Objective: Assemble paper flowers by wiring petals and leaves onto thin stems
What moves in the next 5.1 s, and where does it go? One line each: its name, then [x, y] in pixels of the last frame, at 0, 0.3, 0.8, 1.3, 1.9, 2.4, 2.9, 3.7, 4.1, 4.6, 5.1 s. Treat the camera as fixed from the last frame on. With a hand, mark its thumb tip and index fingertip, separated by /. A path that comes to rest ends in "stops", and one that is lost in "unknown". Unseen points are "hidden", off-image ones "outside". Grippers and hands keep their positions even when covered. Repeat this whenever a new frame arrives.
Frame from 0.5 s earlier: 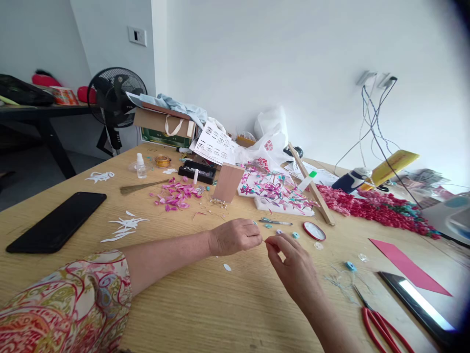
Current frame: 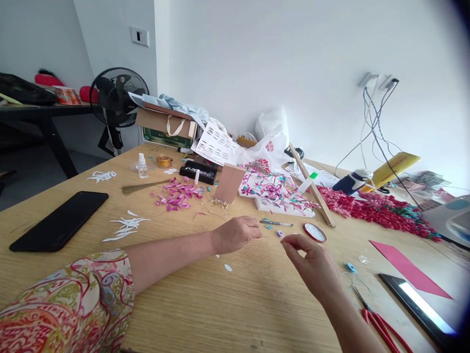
thin wire stem with small petal: [267, 236] [268, 241] [263, 243] [267, 221] [268, 205] [267, 213] [270, 216] [276, 213] [281, 211] [272, 210] [269, 208]
left hand: [259, 234]/[260, 243] [269, 242]/[268, 244] [260, 242]/[260, 250] [260, 219]/[262, 225] [275, 199]/[272, 203] [270, 207]/[265, 209] [271, 212]/[264, 215] [275, 207]/[271, 214] [266, 212]/[264, 217] [262, 210]/[263, 212] [266, 213]/[266, 214]
right hand: [286, 242]/[283, 246] [283, 243]/[276, 233] [266, 242]/[268, 250] [274, 221]/[276, 230] [267, 205]/[263, 209] [268, 216]/[268, 225] [273, 219]/[273, 226] [282, 211]/[279, 215] [284, 212]/[285, 214] [277, 211]/[281, 211] [274, 208]/[277, 208]

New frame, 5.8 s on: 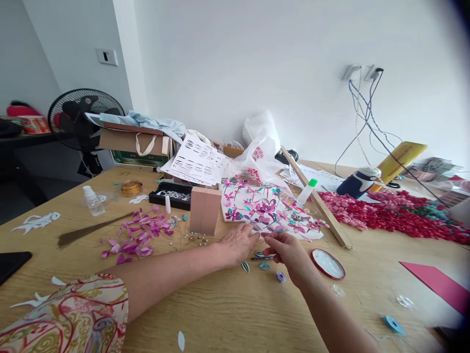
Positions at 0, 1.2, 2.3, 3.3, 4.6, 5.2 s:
thin wire stem with small petal: [261, 233] [255, 227] [253, 225] [252, 226] [253, 225] hidden
left hand: [251, 247]/[261, 237] [248, 238]/[258, 229] [246, 235]/[256, 228] [247, 236]/[257, 228] [248, 238]/[257, 230] [250, 239]/[258, 238]
right hand: [262, 237]/[266, 239] [257, 224]/[257, 228] [253, 224]/[254, 223] [253, 226]/[254, 224] [255, 227]/[252, 228] [258, 233]/[253, 224]

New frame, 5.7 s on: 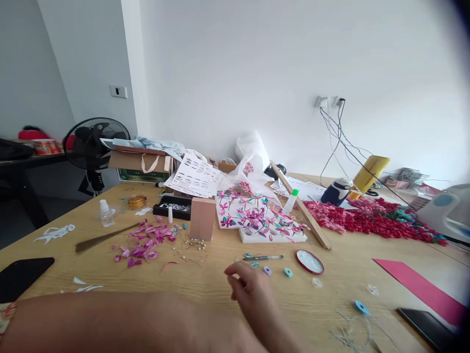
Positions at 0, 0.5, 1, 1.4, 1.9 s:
left hand: [239, 351]/outside outside unknown
right hand: [233, 277]/[224, 279] outside [238, 269]/[236, 277] [194, 313]/[193, 310] [192, 310]/[187, 319]

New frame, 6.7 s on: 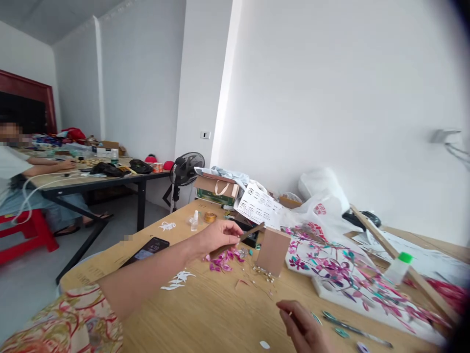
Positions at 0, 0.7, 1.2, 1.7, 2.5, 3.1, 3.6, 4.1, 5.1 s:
bundle of thin olive-brown wires: [235, 240] [260, 292] [252, 292] [252, 289] [254, 290] [234, 269] hidden hidden [191, 243]
single thin wire strand: hidden hidden hidden hidden [284, 284] [303, 279] [308, 293] [314, 308] [285, 314]
left hand: [238, 239]/[241, 237] [268, 289]/[273, 283] [277, 278]/[276, 292] [275, 275]/[274, 289] [280, 280]/[277, 293] [260, 261]/[255, 271] [210, 227]/[208, 228] unknown
right hand: [283, 307]/[279, 305] [297, 270]/[296, 273] [293, 281]/[291, 279] [287, 280]/[287, 279] [286, 284]/[288, 289] [313, 284]/[315, 290] unknown

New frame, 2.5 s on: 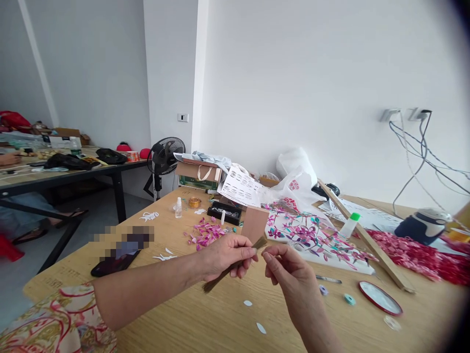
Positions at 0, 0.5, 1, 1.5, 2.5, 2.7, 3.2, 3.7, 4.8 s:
bundle of thin olive-brown wires: [236, 263] [217, 248] hidden hidden [175, 230] stops
single thin wire strand: [262, 253] [278, 246] [282, 256] [287, 268] [264, 277] [263, 275] [260, 267] [260, 260] [266, 263]
left hand: [259, 250]/[257, 261] [241, 237]/[237, 246] [194, 212]/[192, 214] unknown
right hand: [264, 252]/[266, 257] [287, 248]/[288, 253] unknown

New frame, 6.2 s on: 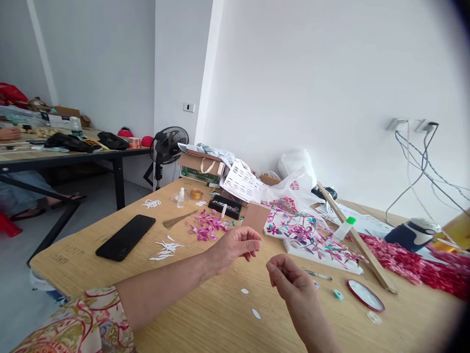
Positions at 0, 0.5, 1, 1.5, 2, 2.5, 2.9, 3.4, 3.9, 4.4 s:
single thin wire strand: [264, 254] [264, 257] [263, 252] [265, 254] [262, 255] [267, 256] [261, 258] [258, 261] [258, 245] [254, 255]
left hand: [264, 242]/[261, 243] [265, 247]/[261, 249] [266, 245]/[260, 250] [266, 248]/[264, 249] [264, 244]/[257, 248] [269, 249]/[266, 254] [262, 235]/[255, 242] [244, 218]/[238, 226] [252, 230]/[247, 237] [246, 227]/[243, 235]
right hand: [267, 263]/[273, 276] [264, 264]/[269, 277] [262, 254]/[264, 260] [269, 257]/[270, 271] [266, 257]/[267, 269] [267, 259]/[265, 270] [268, 267]/[266, 277] [275, 284]/[274, 296] [272, 263]/[271, 250] [259, 269]/[262, 279]

